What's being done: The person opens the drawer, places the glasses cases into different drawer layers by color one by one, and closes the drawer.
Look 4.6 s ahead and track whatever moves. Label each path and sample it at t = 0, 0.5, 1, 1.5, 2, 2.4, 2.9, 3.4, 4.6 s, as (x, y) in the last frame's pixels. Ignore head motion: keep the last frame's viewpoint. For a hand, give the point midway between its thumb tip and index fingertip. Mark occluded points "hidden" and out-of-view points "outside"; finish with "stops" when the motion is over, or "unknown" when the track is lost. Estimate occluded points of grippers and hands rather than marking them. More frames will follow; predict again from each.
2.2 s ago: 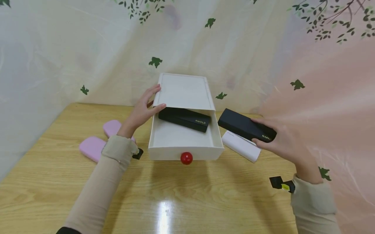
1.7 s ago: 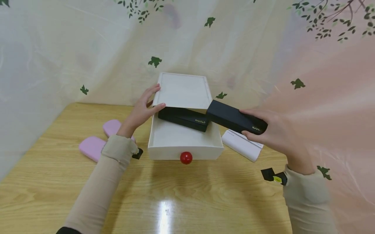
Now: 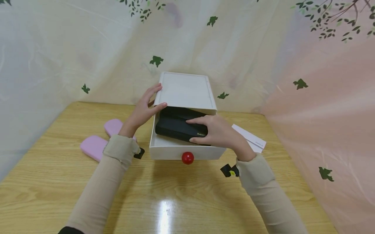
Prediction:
right hand: (189, 132) (188, 136) (188, 136) (188, 135) (191, 132) (199, 131) (201, 140) (206, 148) (199, 164)

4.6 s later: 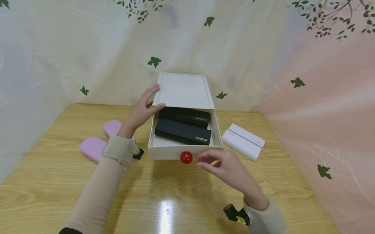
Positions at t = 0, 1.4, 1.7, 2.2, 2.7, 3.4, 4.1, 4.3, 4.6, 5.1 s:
white drawer with red knob: (185, 142) (186, 140) (186, 139) (185, 135) (185, 129) (184, 124) (184, 119) (184, 118) stops
right hand: (197, 164) (186, 160) (187, 159) (185, 151) (184, 141) (184, 132) (184, 126) (184, 125) (185, 123) (184, 121)

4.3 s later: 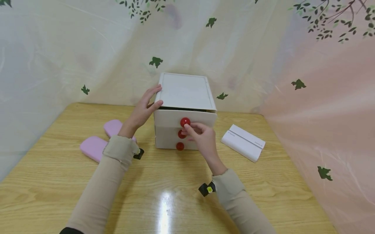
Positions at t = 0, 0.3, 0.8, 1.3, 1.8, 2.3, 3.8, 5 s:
right hand: (185, 125) (186, 124) (185, 121) (186, 122) (186, 122) (189, 130) (182, 138) (184, 148)

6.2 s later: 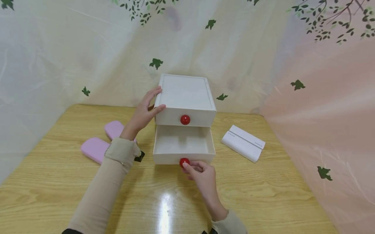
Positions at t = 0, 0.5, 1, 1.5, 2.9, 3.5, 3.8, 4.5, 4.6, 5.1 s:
white drawer with red knob: (184, 147) (184, 150) (184, 151) (185, 152) (183, 156) stops
right hand: (186, 164) (186, 167) (187, 169) (187, 171) (183, 181) (190, 184) (198, 186) (218, 175) (223, 169) (240, 146)

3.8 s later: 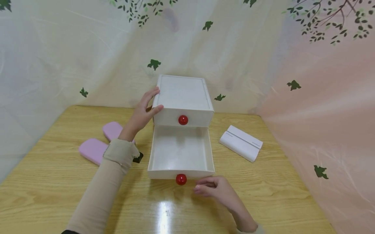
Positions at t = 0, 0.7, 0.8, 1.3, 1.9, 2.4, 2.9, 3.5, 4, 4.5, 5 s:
white glasses case: (239, 146) (239, 146) (239, 146) (239, 146) (238, 147) (237, 150) (237, 151) (236, 151) (233, 145) (233, 143) (220, 142)
right hand: (197, 185) (216, 175) (221, 169) (238, 146) (240, 146) (240, 151) (238, 152) (237, 150) (236, 146) (239, 146) (226, 146)

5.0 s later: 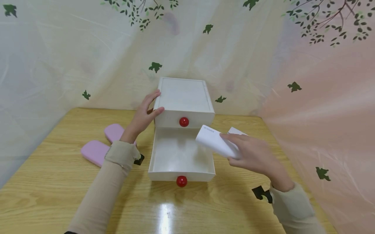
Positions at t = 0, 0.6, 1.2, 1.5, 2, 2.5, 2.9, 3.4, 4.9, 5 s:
white glasses case: (220, 143) (199, 143) (182, 145) (181, 144) (180, 146) (181, 139) stops
right hand: (226, 147) (205, 146) (188, 148) (186, 147) (184, 148) (185, 141) (185, 139) (187, 140) (234, 135) (235, 136)

